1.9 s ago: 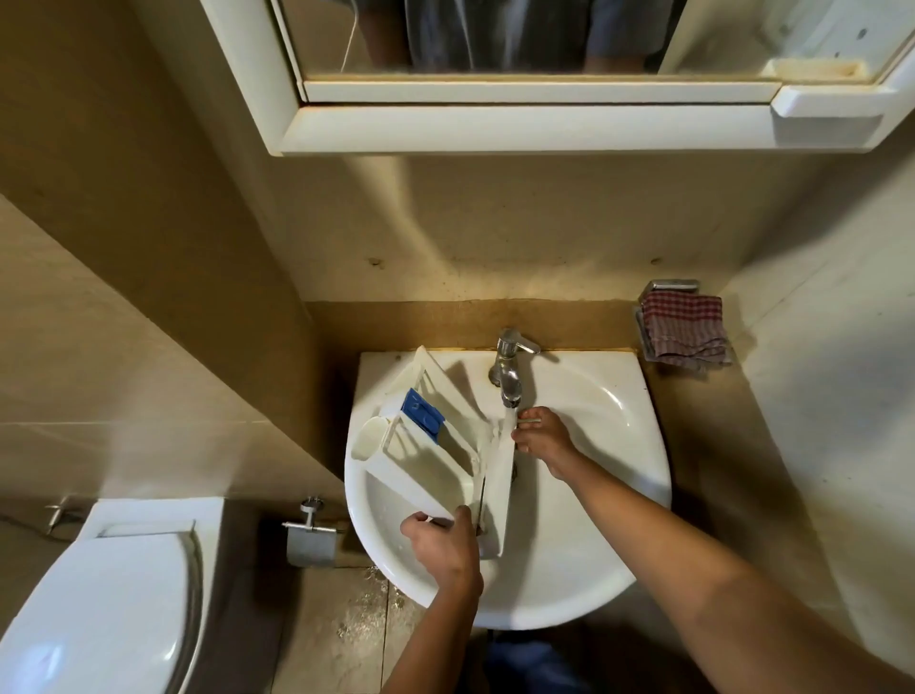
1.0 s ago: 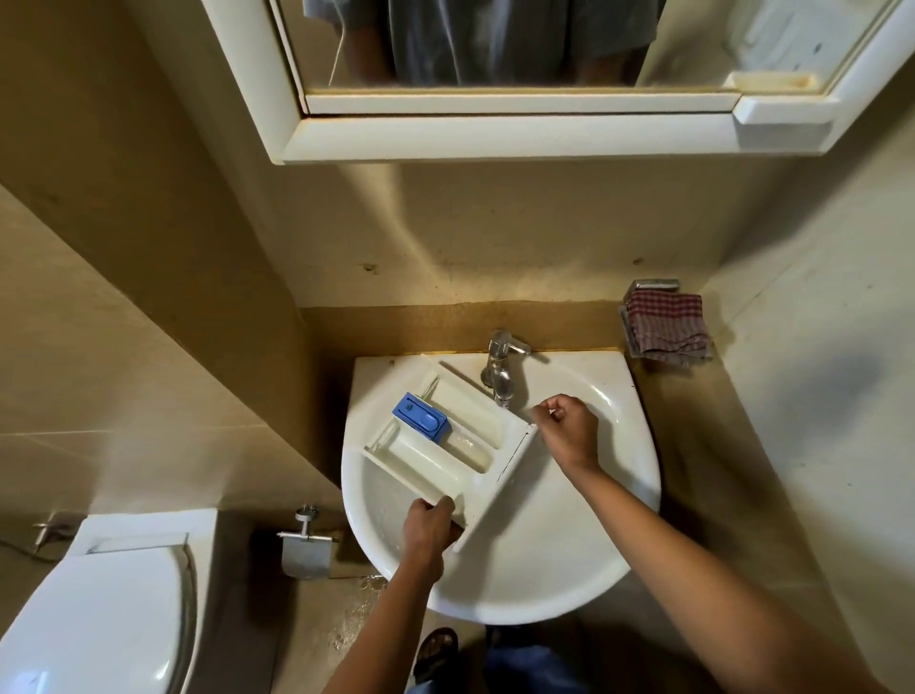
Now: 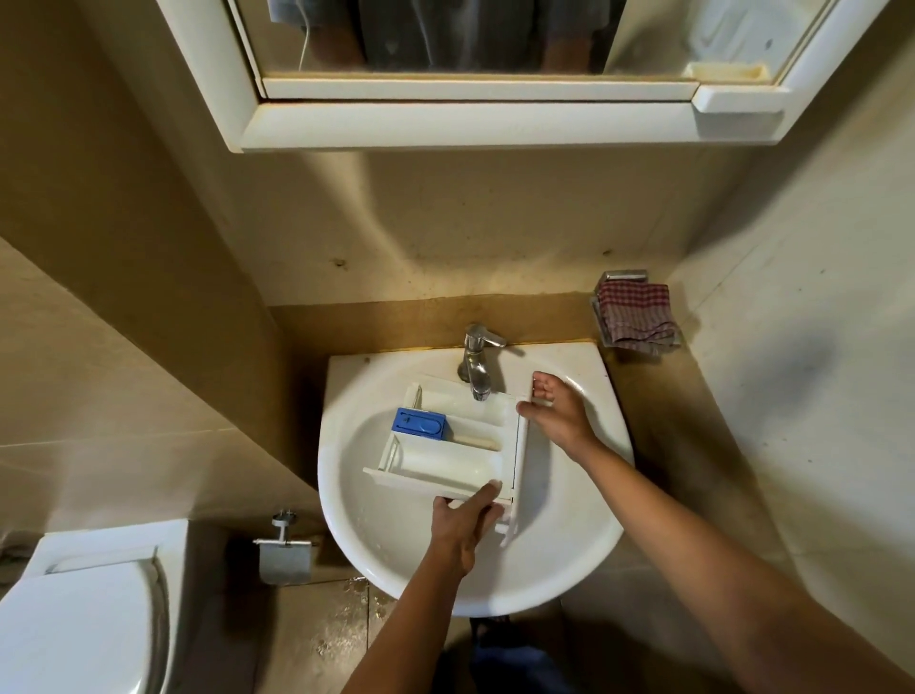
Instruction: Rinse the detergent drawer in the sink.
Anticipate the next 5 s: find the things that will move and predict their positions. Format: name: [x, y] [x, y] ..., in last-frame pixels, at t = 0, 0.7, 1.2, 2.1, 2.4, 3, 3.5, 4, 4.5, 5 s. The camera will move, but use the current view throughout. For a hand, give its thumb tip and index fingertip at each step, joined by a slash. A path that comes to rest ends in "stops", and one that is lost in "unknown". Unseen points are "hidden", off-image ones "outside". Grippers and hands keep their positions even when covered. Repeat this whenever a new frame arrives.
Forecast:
white detergent drawer with blue insert: [455, 448] [446, 425] [448, 424] [460, 433] [451, 451] [430, 439] [426, 434] [417, 428] stops
left hand: [502, 485]/[475, 491] [493, 432]/[483, 461] [489, 429]/[490, 463] [502, 470]/[492, 469] [483, 514]/[472, 507] [432, 515]/[417, 482] [422, 511]/[409, 478] [419, 499]/[407, 472] [410, 491]/[397, 463] [387, 484]/[367, 435]
right hand: [520, 410]/[531, 384] [512, 373]/[524, 363] [517, 384]/[522, 364] [532, 407]/[537, 388] [519, 440]/[535, 401] [434, 472]/[435, 437] [425, 464]/[427, 434] [423, 435]/[423, 437] [444, 453]/[436, 445] [504, 452]/[519, 425]

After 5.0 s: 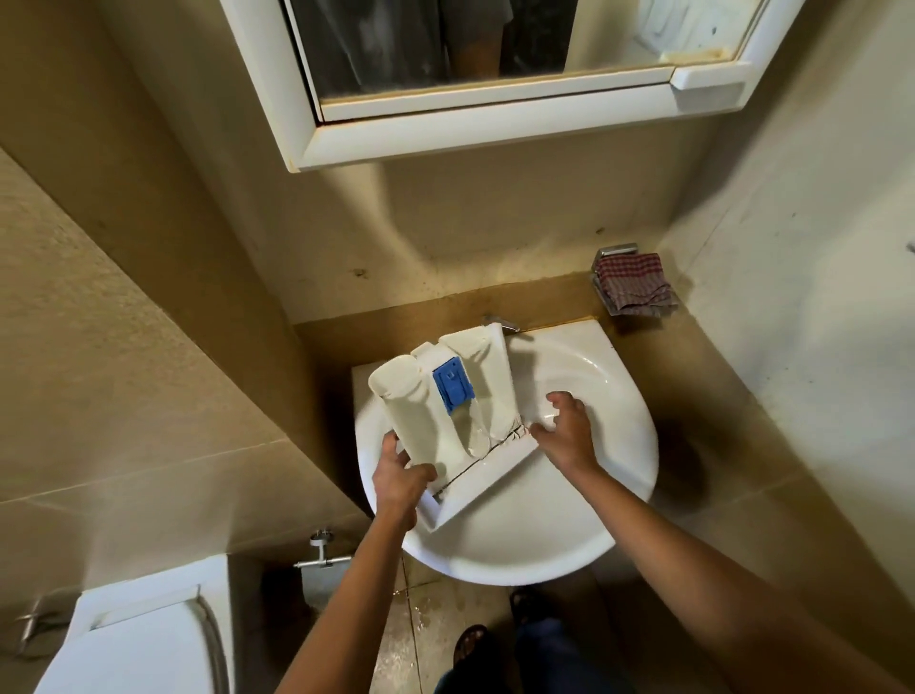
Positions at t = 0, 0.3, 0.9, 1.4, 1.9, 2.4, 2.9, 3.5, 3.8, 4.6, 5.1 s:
white detergent drawer with blue insert: [455, 415] [490, 422] [511, 415] [488, 419] [493, 453] [513, 460] stops
left hand: [432, 473]/[405, 431] [418, 453]/[423, 405] [428, 432]/[439, 385] [423, 462]/[423, 411] [442, 489]/[439, 447] [465, 495]/[467, 464] [468, 491]/[469, 473] [465, 487]/[464, 473] [461, 482]/[458, 469] stops
right hand: [534, 429]/[543, 402] [527, 441]/[531, 422] [551, 424]/[548, 410] [542, 436]/[538, 419] [532, 434]/[525, 431] [555, 444]/[545, 441] [558, 439]/[550, 439] [565, 443]/[550, 445] [565, 444]/[554, 446] [536, 457]/[526, 406] [531, 448]/[519, 427]

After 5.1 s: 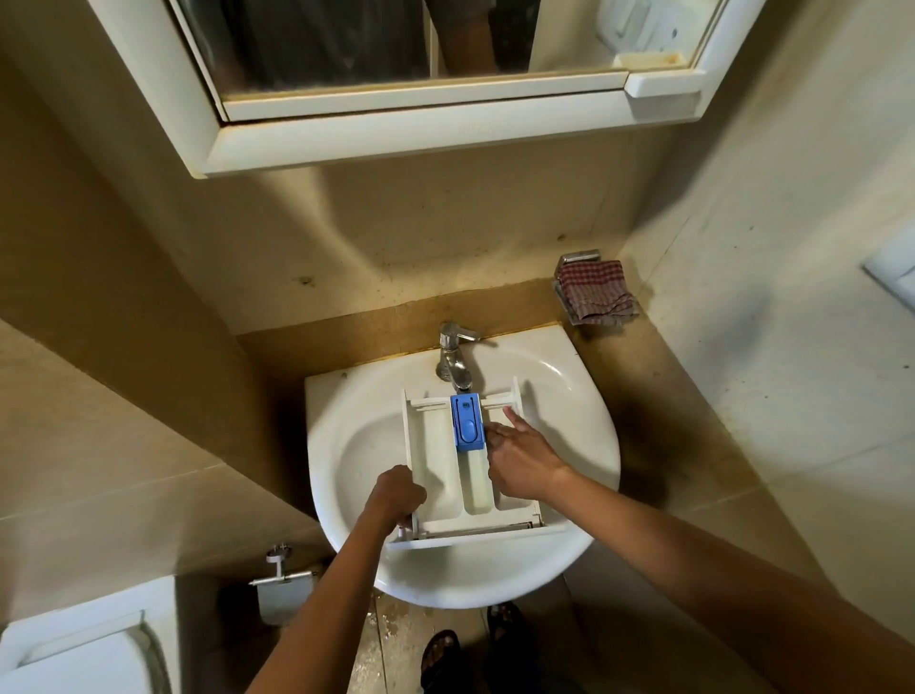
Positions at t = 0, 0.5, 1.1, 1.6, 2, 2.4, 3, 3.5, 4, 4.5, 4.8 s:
white detergent drawer with blue insert: [470, 469] [467, 473] [458, 473] [455, 485] [461, 495] [468, 505] [457, 471] [457, 447] [460, 477] [476, 460] [491, 450]
left hand: [416, 497]/[416, 493] [424, 507]/[427, 504] [413, 501]/[416, 502] [414, 517]/[411, 516] [408, 509]/[409, 517] [401, 502]/[402, 509] [377, 457]/[389, 441] [388, 462]/[390, 475] [402, 450]/[413, 478] [424, 417]/[427, 455] [434, 420]/[441, 453]
right hand: [492, 462]/[481, 439] [500, 469]/[474, 423] [494, 473]/[469, 445] [498, 477]/[501, 482] [494, 500]/[493, 510] [502, 445]/[500, 445] [510, 423]/[509, 430] [523, 430]/[511, 431] [536, 496]/[512, 488] [526, 483]/[510, 476] [546, 463]/[522, 463]

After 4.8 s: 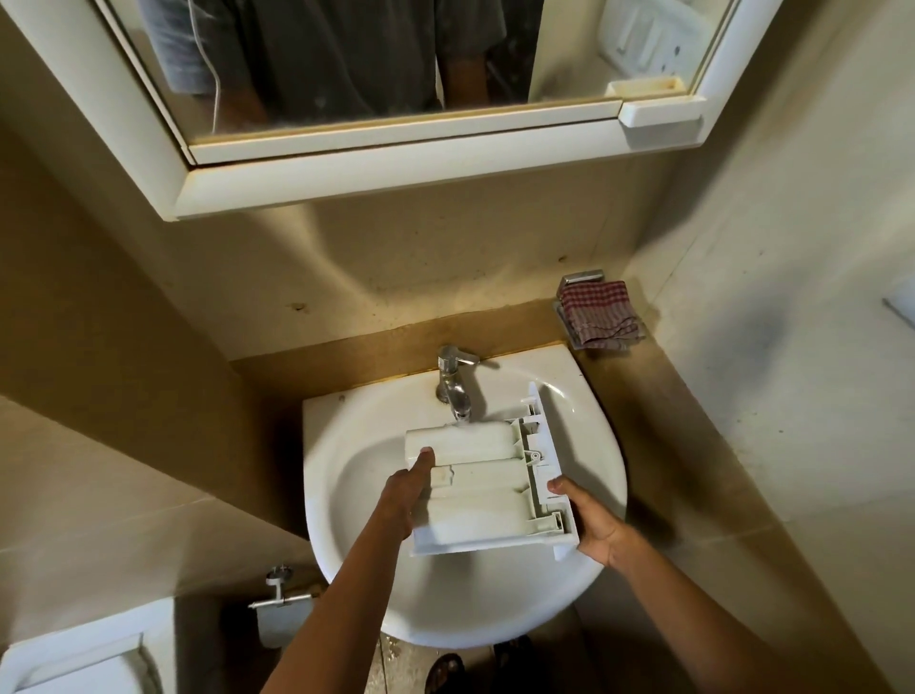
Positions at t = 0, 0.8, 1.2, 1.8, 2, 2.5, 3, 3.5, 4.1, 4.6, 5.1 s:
white detergent drawer with blue insert: [489, 479] [497, 467] [501, 471] [501, 485] [494, 471] [487, 456] [472, 483] [447, 519] [463, 491] [465, 475] [472, 469]
left hand: [431, 446]/[438, 480] [418, 444]/[431, 469] [423, 459]/[437, 476] [412, 449]/[439, 464] [410, 450]/[434, 475] [394, 457]/[400, 455] [443, 542]/[399, 420] [397, 526]/[385, 457] [420, 508]/[400, 491] [418, 488]/[432, 497] [444, 510]/[436, 494]
right hand: [544, 496]/[521, 492] [557, 440]/[539, 471] [562, 466]/[539, 473] [566, 522]/[559, 451] [548, 521]/[549, 431] [532, 478]/[478, 392] [454, 486]/[399, 434] [406, 434]/[384, 384] [499, 452]/[500, 441] [507, 429]/[504, 415] [512, 419]/[504, 397]

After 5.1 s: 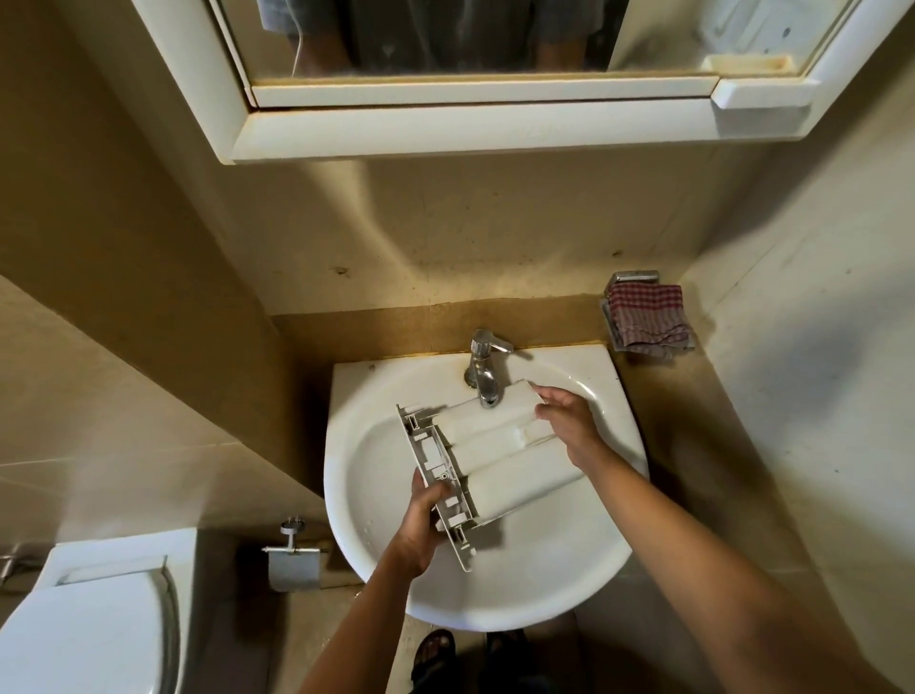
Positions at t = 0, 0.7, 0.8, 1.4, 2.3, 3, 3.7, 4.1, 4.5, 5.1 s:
white detergent drawer with blue insert: [490, 458] [478, 462] [477, 465] [469, 458] [471, 456] [471, 451] [477, 453] [469, 453] [463, 462] [464, 462]
left hand: [458, 494]/[451, 476] [458, 511]/[453, 492] [457, 512]/[450, 498] [435, 489]/[403, 477] [427, 491]/[430, 477] [435, 485]/[422, 467] [434, 490]/[431, 478] [431, 494]/[430, 474] [423, 496]/[434, 492] [423, 502]/[406, 482]
right hand: [538, 414]/[534, 390] [521, 400]/[513, 381] [510, 404]/[507, 383] [514, 429]/[518, 414] [517, 426]/[524, 407] [496, 463]/[538, 438] [494, 493]/[508, 448] [546, 450]/[541, 460] [534, 432]/[530, 449] [536, 417]/[537, 442]

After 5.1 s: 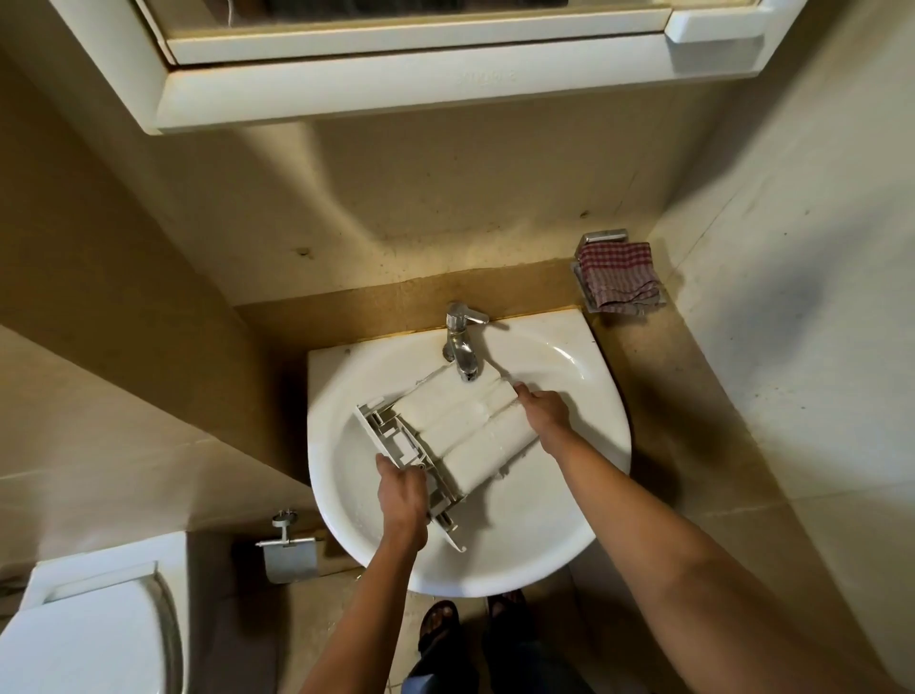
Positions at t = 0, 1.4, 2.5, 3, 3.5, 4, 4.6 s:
white detergent drawer with blue insert: [449, 435] [455, 436] [461, 442] [511, 439] [510, 452] [498, 456] [500, 455]
left hand: [411, 477]/[392, 460] [410, 474]/[406, 459] [401, 477]/[411, 463] [442, 464]/[448, 461] [435, 431]/[446, 442] [446, 412]/[432, 411] [446, 401]/[441, 417]
right hand: [517, 384]/[520, 408] [504, 366]/[500, 380] [498, 362]/[500, 378] [547, 369]/[560, 373] [539, 369]/[552, 380] [513, 377]/[529, 389] [525, 372]/[530, 392]

